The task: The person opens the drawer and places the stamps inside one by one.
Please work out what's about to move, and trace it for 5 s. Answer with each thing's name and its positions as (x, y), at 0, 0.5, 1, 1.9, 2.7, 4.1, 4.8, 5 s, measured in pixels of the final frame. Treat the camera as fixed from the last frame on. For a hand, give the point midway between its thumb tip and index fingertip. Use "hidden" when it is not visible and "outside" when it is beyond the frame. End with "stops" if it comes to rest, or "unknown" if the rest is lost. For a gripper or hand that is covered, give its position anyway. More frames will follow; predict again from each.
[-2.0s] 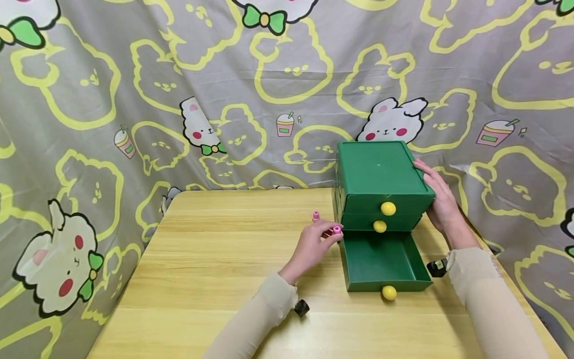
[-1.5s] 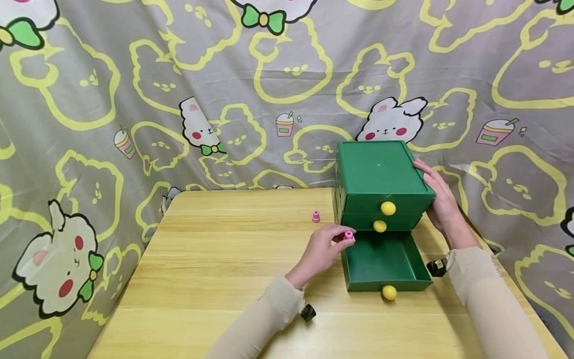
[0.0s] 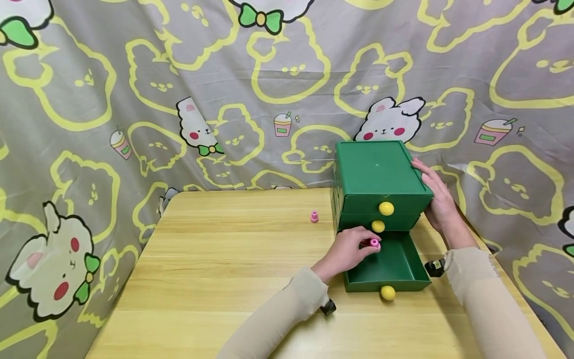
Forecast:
left hand: (383, 247) (381, 247) (379, 248) (381, 251) (381, 251) (319, 204) (310, 210) (315, 213)

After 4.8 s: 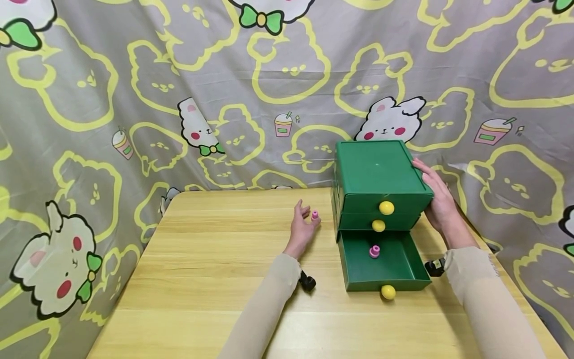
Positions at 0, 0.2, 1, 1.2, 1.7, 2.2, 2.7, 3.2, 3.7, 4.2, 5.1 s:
small pink stamp: (315, 216) (315, 216) (317, 218) (316, 218) (315, 217) (315, 217) (314, 219) (318, 221) (324, 223) (334, 228) (370, 248)
left hand: (311, 210) (315, 213) (322, 219) (321, 219) (321, 219) (320, 219) (320, 220) (324, 223) (332, 226) (342, 229) (378, 251)

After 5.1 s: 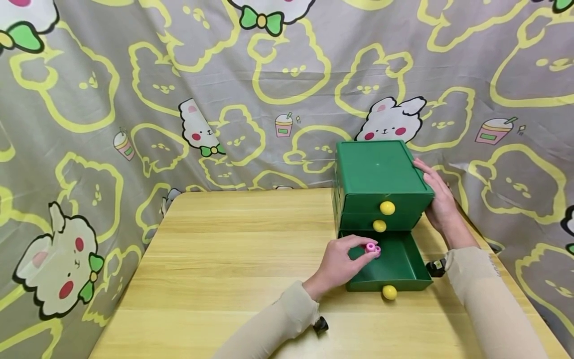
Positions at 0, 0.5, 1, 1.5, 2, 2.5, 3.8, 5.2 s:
small pink stamp: (370, 248) (380, 257) (380, 258) (379, 258) (381, 265) (381, 269) (381, 272) (378, 266)
left hand: (379, 251) (389, 261) (390, 263) (389, 265) (389, 272) (387, 275) (387, 275) (405, 307)

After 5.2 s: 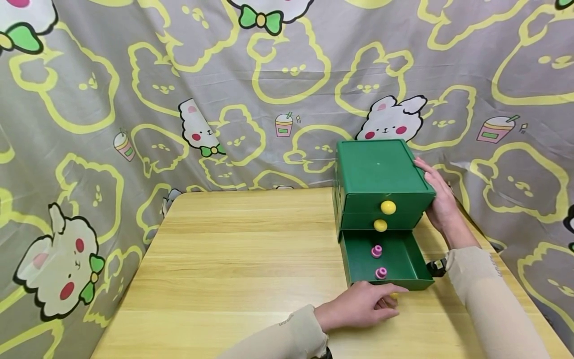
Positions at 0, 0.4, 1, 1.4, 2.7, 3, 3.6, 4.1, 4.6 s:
green drawer with yellow knob: (386, 262) (386, 262) (384, 260) (383, 259) (379, 247) (379, 245) (378, 242) stops
left hand: (407, 307) (401, 301) (399, 292) (398, 290) (390, 272) (389, 270) (388, 264) (387, 261) (386, 256)

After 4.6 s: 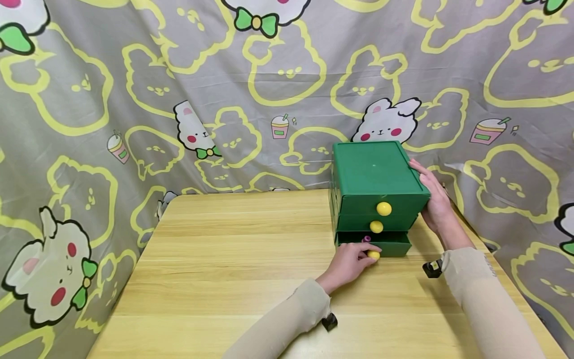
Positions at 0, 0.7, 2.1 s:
left hand: (382, 257) (381, 253) (379, 245)

